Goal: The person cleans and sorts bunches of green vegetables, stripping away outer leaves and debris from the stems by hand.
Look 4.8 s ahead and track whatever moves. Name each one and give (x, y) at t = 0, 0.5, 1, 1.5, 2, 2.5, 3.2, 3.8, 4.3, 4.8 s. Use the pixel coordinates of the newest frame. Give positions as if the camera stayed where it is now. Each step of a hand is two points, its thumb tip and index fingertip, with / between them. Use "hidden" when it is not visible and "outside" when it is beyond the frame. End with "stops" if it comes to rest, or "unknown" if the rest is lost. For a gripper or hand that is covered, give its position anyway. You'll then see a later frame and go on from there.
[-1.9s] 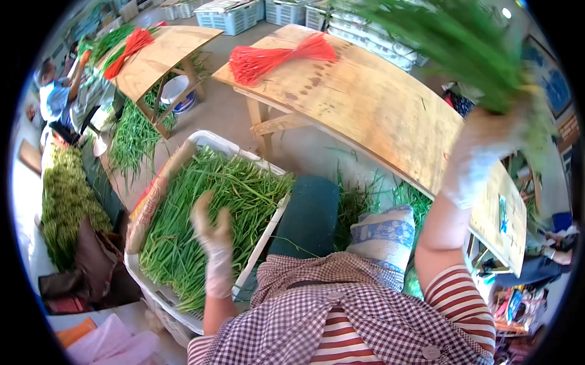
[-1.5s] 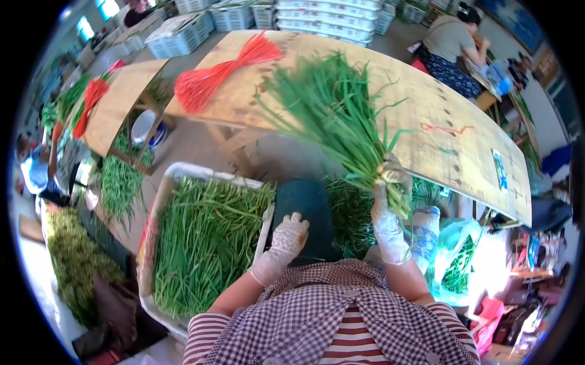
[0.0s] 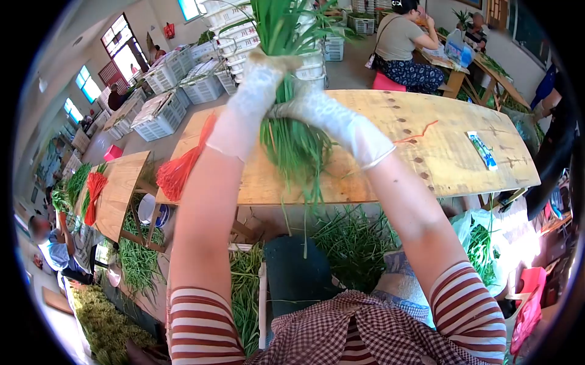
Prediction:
bunch of green garlic chives: (288, 87) (273, 91) (283, 88) (260, 103) (319, 247) (312, 255) (315, 245) (311, 245) (313, 258) (303, 258)
single red looped string: (420, 135) (420, 135) (420, 135) (408, 137) (428, 161) stops
left hand: (301, 60)/(282, 45) (283, 73)/(276, 56) (295, 80)/(266, 48) (268, 77)/(255, 60) (270, 209)/(268, 213) (264, 232)/(271, 238) (270, 220)/(276, 227) (264, 221)/(270, 232) (268, 222)/(271, 237) (256, 225)/(259, 239)
right hand: (262, 119)/(270, 75) (305, 117)/(344, 73) (268, 120)/(278, 92) (397, 143)/(402, 126) (375, 265)/(376, 237) (394, 250)/(387, 246) (373, 248)/(370, 249) (386, 247)/(380, 250) (374, 238)/(366, 233) (429, 223)/(427, 217)

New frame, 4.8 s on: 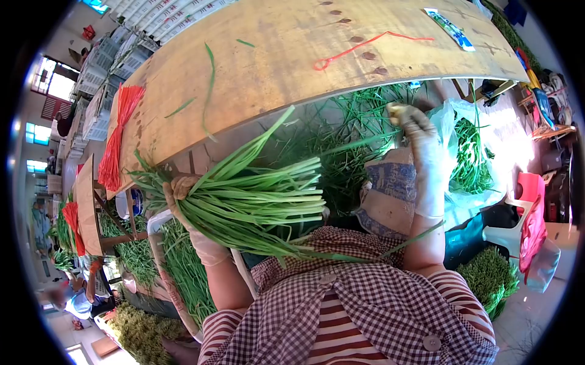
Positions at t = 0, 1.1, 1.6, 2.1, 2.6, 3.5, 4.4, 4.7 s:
bunch of green garlic chives: (233, 201) (235, 197) (228, 203) (232, 196) (236, 195) (232, 196) (217, 197) (211, 181)
left hand: (167, 184)/(175, 198) (176, 184)/(184, 176) (218, 214)/(203, 200) (175, 194)/(179, 196) (163, 179)/(171, 186) (146, 186)/(159, 193) (181, 217)/(186, 193) (156, 212)/(155, 191)
right hand: (389, 117)/(386, 110) (298, 178)/(295, 147) (353, 129)/(351, 111) (326, 145)/(317, 144) (299, 180)/(292, 167) (296, 179)/(291, 172) (287, 173)/(278, 159) (358, 153)/(344, 152)

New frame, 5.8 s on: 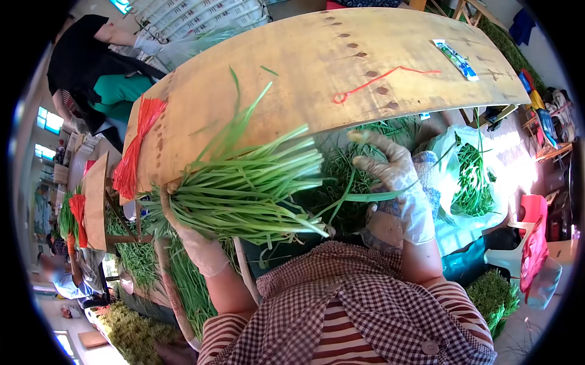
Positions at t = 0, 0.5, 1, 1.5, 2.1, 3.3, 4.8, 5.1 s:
bunch of green garlic chives: (233, 192) (241, 190) (241, 188) (229, 190) (242, 189) (216, 176) (223, 176) (217, 157)
left hand: (171, 189)/(177, 182) (173, 182)/(181, 188) (175, 187)/(183, 182) (166, 195)/(175, 175) (173, 193)/(185, 177) (145, 185)/(154, 190) (151, 179)/(165, 183) (145, 185)/(157, 164)
right hand: (354, 163)/(351, 145) (335, 171)/(328, 162) (318, 181)/(314, 174) (355, 171)/(352, 160) (316, 205)/(306, 201) (363, 161)/(360, 150) (340, 204)/(345, 198) (336, 192)/(340, 156)

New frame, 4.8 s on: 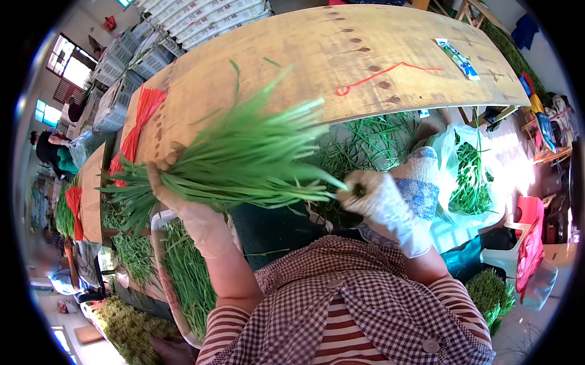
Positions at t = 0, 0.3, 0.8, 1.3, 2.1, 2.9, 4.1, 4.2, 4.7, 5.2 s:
bunch of green garlic chives: (224, 164) (217, 147) (221, 161) (223, 157) (217, 159) (200, 176) (213, 165) (215, 162) (213, 163) (219, 152)
left hand: (150, 167)/(164, 170) (143, 174)/(156, 153) (152, 168)/(163, 169) (155, 170)/(163, 158) (150, 180)/(159, 174) (145, 187)/(157, 168) (151, 183)/(158, 182) (152, 181)/(160, 179) (146, 180)/(155, 174) (150, 174)/(159, 161)
right hand: (343, 195)/(347, 189) (338, 183)/(344, 146) (295, 182)/(291, 172) (293, 178)/(292, 175) (336, 176)/(334, 162) (335, 185)/(332, 190) (328, 183)/(324, 167) (302, 190)/(299, 169) (340, 177)/(337, 170) (300, 187)/(295, 175)

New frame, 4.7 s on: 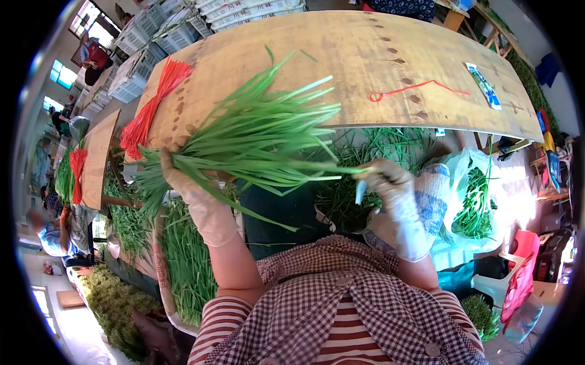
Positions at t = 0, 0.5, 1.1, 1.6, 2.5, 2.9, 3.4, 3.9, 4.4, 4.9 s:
bunch of green garlic chives: (238, 144) (245, 135) (245, 140) (236, 141) (248, 153) (248, 162) (245, 162) (230, 164) (247, 162) (246, 161)
left hand: (164, 151)/(175, 146) (168, 146)/(181, 133) (171, 142)/(183, 141) (163, 146)/(177, 140) (167, 154)/(177, 161) (166, 159)/(179, 167) (171, 156)/(184, 162) (161, 170)/(171, 160) (174, 151)/(187, 156) (173, 154)/(185, 157)
right hand: (365, 179)/(364, 172) (325, 183)/(321, 170) (324, 185)/(320, 167) (366, 187)/(366, 166) (342, 181)/(340, 170) (318, 206)/(316, 210) (353, 196)/(348, 196) (373, 168)/(382, 136) (326, 178)/(328, 161) (383, 162)/(382, 152)

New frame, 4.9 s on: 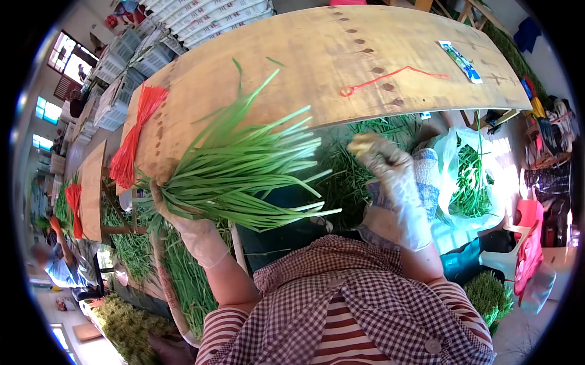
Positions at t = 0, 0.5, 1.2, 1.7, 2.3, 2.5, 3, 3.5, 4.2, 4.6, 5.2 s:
bunch of green garlic chives: (224, 178) (233, 168) (230, 185) (236, 188) (228, 207) (232, 203) (215, 199) (225, 193) (237, 176) (209, 172) (220, 179)
left hand: (155, 181)/(166, 183) (161, 176)/(170, 180) (155, 179)/(163, 192) (169, 175)/(177, 187) (188, 218)/(196, 193) (224, 205)/(205, 183) (182, 203)/(169, 185) (211, 195)/(190, 177) (176, 169)/(187, 174) (153, 180)/(164, 182) (151, 178)/(163, 186)
right hand: (358, 159)/(355, 149) (312, 169)/(310, 164) (332, 162)/(328, 144) (300, 182)/(294, 168) (347, 163)/(342, 139) (311, 180)/(302, 169) (393, 142)/(395, 139) (312, 179)/(306, 168) (302, 172)/(298, 162) (389, 150)/(390, 143) (365, 144)/(363, 126)

